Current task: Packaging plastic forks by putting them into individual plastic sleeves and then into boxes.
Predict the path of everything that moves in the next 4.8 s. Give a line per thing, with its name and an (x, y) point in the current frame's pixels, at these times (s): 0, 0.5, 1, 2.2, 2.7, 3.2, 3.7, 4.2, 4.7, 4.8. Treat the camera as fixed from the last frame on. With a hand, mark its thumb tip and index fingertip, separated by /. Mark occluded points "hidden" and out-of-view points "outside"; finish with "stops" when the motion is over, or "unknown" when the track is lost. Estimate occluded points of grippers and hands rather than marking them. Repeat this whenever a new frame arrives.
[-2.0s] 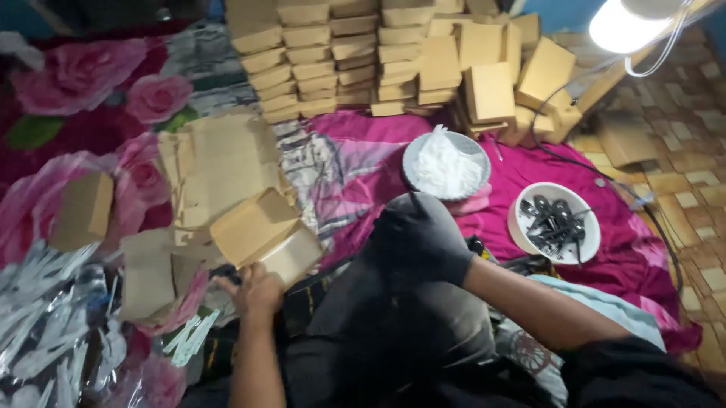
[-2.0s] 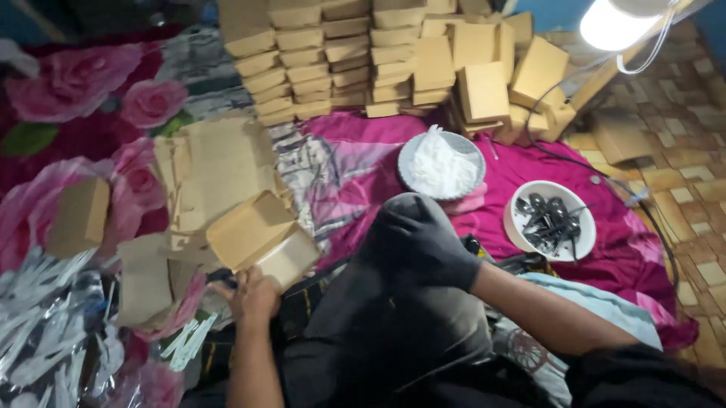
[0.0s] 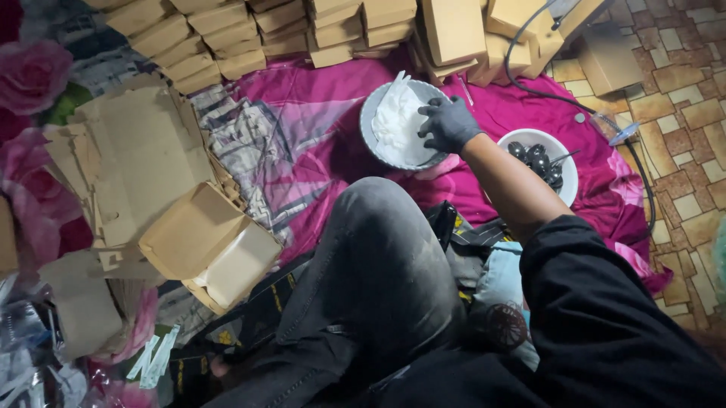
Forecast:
white paper napkin: hidden (404, 102) (432, 89) (409, 159) (400, 165) (383, 165) (323, 222) (340, 267) (401, 305) (409, 297)
right hand: (428, 144)/(422, 136) (424, 129)/(422, 127) (449, 98)/(442, 85) (412, 159)/(403, 147) (403, 170)/(394, 155) (390, 153)/(385, 127) (416, 110)/(424, 113) (419, 148)/(417, 128) (394, 257)/(390, 240) (405, 246)/(402, 231)

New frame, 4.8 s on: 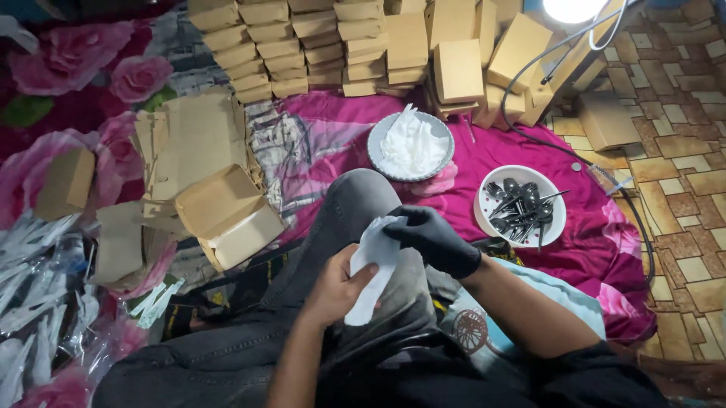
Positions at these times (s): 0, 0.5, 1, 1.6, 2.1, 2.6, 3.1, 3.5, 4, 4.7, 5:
white paper napkin: (373, 267) (392, 240) (383, 233) (384, 233) (396, 233) (392, 232) (395, 235) (386, 237) stops
left hand: (381, 268)/(386, 261) (362, 246)/(358, 242) (348, 235)/(330, 224) (344, 233)/(333, 225) (341, 232)/(344, 219) (339, 233)/(337, 213) (341, 234)/(338, 211) (338, 237)/(333, 215) (343, 241)/(349, 233) (368, 254)/(377, 234) (371, 264)/(391, 248)
right hand: (380, 230)/(381, 219) (414, 230)/(414, 213) (418, 224)/(417, 210) (425, 224)/(419, 192) (424, 205)/(428, 190) (420, 200)/(425, 182) (422, 200)/(427, 181) (412, 207)/(415, 193) (407, 207)/(406, 196) (404, 207)/(402, 198) (424, 198)/(423, 189)

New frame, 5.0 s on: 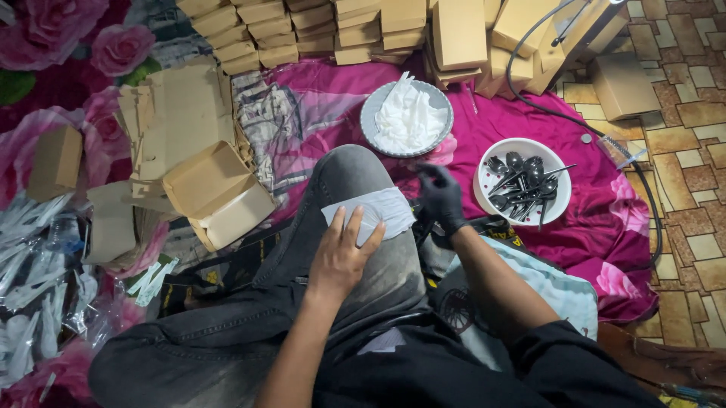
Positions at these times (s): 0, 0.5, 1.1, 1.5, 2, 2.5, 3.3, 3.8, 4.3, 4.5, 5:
black plastic fork: hidden hidden hidden hidden hidden hidden hidden hidden (523, 167) (495, 147) (376, 217)
left hand: (362, 242)/(382, 225) (364, 245)/(383, 233) (355, 247)/(364, 234) (335, 262)/(350, 229) (421, 208)/(407, 173) (385, 244)/(359, 201) (346, 239)/(323, 209) (343, 227)/(324, 224) (340, 228)/(325, 228) (342, 228)/(328, 228) (344, 231)/(335, 233)
right hand: (420, 173)/(419, 163) (365, 251)/(359, 208) (391, 214)/(382, 180) (402, 200)/(393, 191) (395, 186)/(401, 171) (390, 201)/(388, 197) (485, 181)/(488, 174) (504, 187)/(506, 189) (530, 190)/(533, 178) (495, 191)/(497, 172) (414, 221)/(407, 215)

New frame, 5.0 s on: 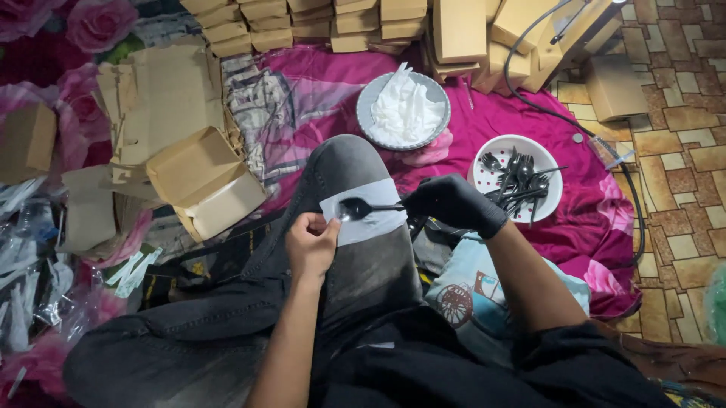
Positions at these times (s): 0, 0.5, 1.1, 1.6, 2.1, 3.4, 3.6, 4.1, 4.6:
left hand: (338, 222)/(328, 224) (330, 219)/(319, 215) (333, 220)/(327, 213) (334, 222)/(341, 207) (342, 218)/(327, 207) (329, 220)/(320, 213) (327, 219)/(319, 211) (325, 219)/(319, 212) (323, 218)/(313, 210)
right hand: (411, 214)/(404, 207) (412, 213)/(404, 206) (415, 206)/(413, 202) (418, 204)/(412, 200) (413, 205)/(410, 201) (401, 196)/(395, 191) (402, 194)/(400, 194) (402, 189)/(406, 192) (399, 203)/(407, 196)

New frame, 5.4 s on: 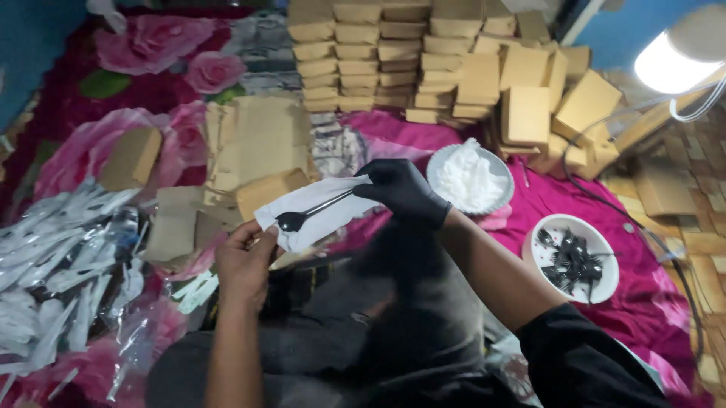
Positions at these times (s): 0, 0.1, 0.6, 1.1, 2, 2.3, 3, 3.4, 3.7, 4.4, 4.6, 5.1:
white paper napkin: (312, 211) (289, 203) (260, 201) (259, 211) (260, 211) (255, 212) (260, 216) (259, 212) stops
black plastic fork: (313, 210) (290, 202) (257, 196) (256, 203) (249, 208) (246, 208) (249, 213) (250, 208) (248, 207) hidden hidden hidden
left hand: (275, 229)/(271, 222) (252, 220)/(249, 216) (221, 219)/(218, 209) (205, 217)/(222, 220) (226, 219)/(215, 213) (223, 222)/(216, 219) (221, 220)/(219, 218) (225, 221)/(222, 214) (223, 223)/(219, 215) (225, 226)/(220, 213) (235, 220)/(223, 213) (238, 216)/(229, 220)
right hand: (354, 192)/(357, 180) (332, 181)/(333, 169) (289, 177)/(282, 167) (294, 188)/(285, 183) (281, 183)/(281, 182) (274, 186)/(274, 179) (290, 199)/(286, 195) (286, 192)/(283, 189) (283, 190)/(278, 186) (280, 186)/(277, 177) stops

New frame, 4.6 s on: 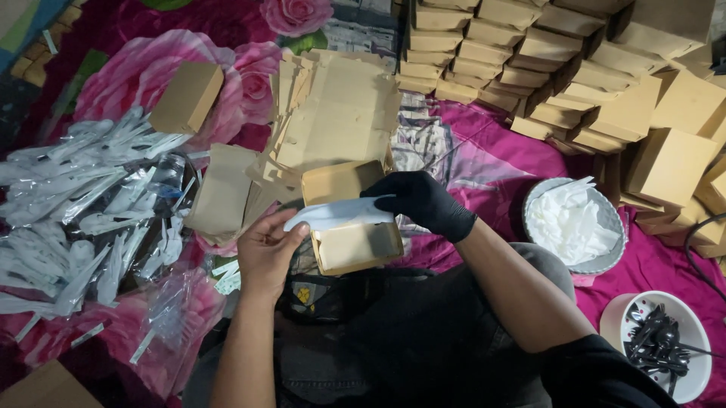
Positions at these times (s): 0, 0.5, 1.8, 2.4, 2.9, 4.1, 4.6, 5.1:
white paper napkin: (338, 213) (340, 218) (334, 224) (325, 220) (334, 221) (334, 211) stops
left hand: (308, 227)/(292, 211) (309, 220)/(297, 220) (306, 225)/(303, 221) (299, 221)/(294, 211) (291, 220)/(292, 212) (319, 226)/(307, 210) (310, 221)/(309, 212) (307, 217)/(306, 211)
right hand: (369, 200)/(366, 186) (367, 206)/(364, 190) (373, 209)/(367, 198) (364, 204)/(351, 194) (368, 216)/(351, 207) (367, 199)/(365, 200) (367, 194)/(364, 189) (363, 193)/(362, 188)

